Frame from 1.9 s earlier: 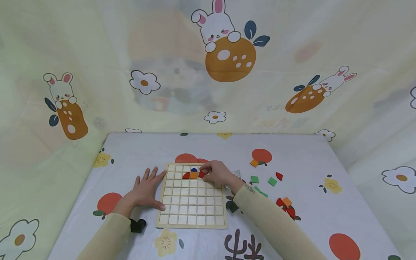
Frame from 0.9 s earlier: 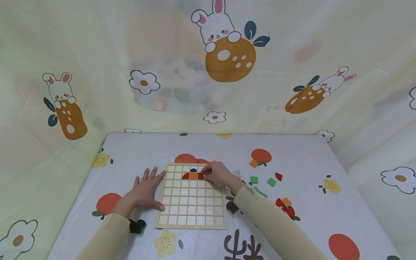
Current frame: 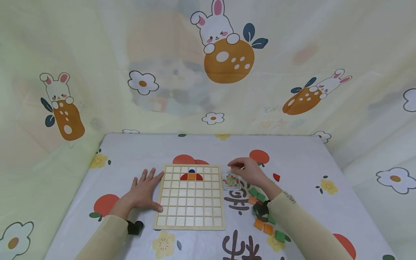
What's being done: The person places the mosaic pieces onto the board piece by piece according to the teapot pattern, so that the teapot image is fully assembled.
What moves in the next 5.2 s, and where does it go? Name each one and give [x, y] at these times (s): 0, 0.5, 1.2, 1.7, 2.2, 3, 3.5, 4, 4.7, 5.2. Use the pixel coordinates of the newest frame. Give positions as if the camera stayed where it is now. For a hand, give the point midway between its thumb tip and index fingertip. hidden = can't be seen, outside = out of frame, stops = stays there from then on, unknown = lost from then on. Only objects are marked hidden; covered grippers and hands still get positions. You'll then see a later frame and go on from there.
green square tile: [253, 191] [253, 191] [253, 191] [253, 191] [253, 188] [217, 178] [195, 179] [186, 184] stops
right hand: [236, 167] [258, 176] [261, 185] [260, 187] [259, 185] [226, 177] [204, 178] [195, 182] stops

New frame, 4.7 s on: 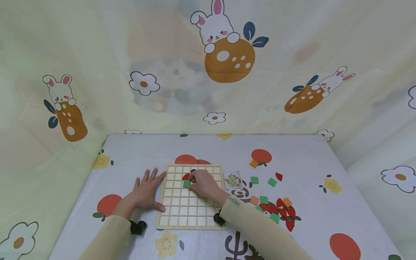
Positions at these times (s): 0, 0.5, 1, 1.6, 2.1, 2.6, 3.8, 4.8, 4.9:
green square tile: [255, 180] [255, 180] [255, 180] [255, 180] [255, 180] [255, 180] [255, 180] [240, 173] [235, 174]
right hand: [196, 183] [194, 183] [195, 182] [200, 173] [205, 168] [248, 164] [262, 178] [248, 173] [243, 173]

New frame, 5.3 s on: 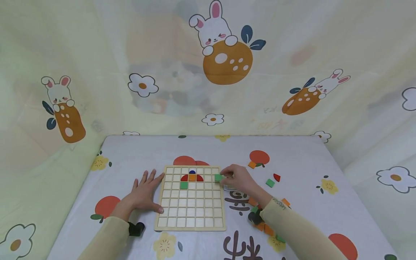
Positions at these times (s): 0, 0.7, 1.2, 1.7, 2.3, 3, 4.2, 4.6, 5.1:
green square tile: [218, 178] [199, 184] [194, 185] stops
right hand: [227, 177] [208, 182] [203, 184] [201, 184] [201, 183] [218, 174] [268, 195] stops

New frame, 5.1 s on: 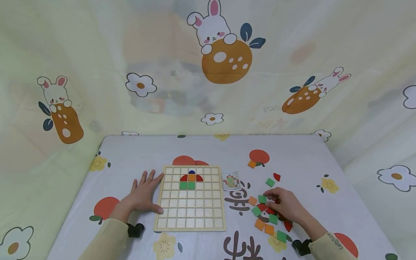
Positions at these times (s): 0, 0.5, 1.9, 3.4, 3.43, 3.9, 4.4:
green square tile: [263, 199] [262, 196] [203, 185] stops
right hand: [269, 197] [268, 194] [211, 182] [215, 179] [217, 179] [246, 177] [264, 192]

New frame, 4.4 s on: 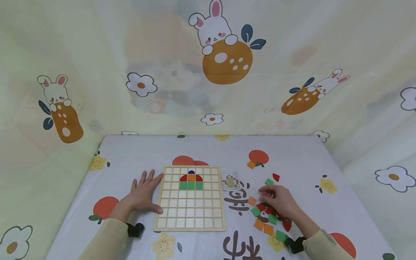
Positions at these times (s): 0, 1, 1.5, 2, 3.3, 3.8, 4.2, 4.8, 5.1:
green square tile: [255, 211] [255, 211] [253, 207] [230, 196] [192, 193] stops
right hand: [263, 192] [260, 208] [258, 204] [237, 195] [200, 192] [198, 192] [198, 193] [206, 186] [226, 183]

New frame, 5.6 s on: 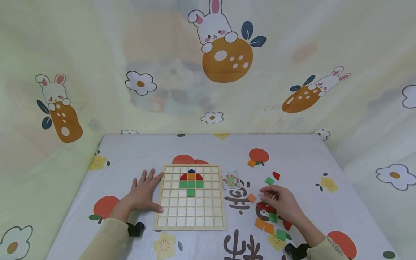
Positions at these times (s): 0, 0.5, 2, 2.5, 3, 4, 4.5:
orange square tile: [252, 198] [252, 198] [252, 198] [251, 198] [252, 198] [212, 187] [190, 192]
right hand: [264, 192] [265, 192] [257, 194] [258, 196] [258, 195] [221, 186] [199, 190]

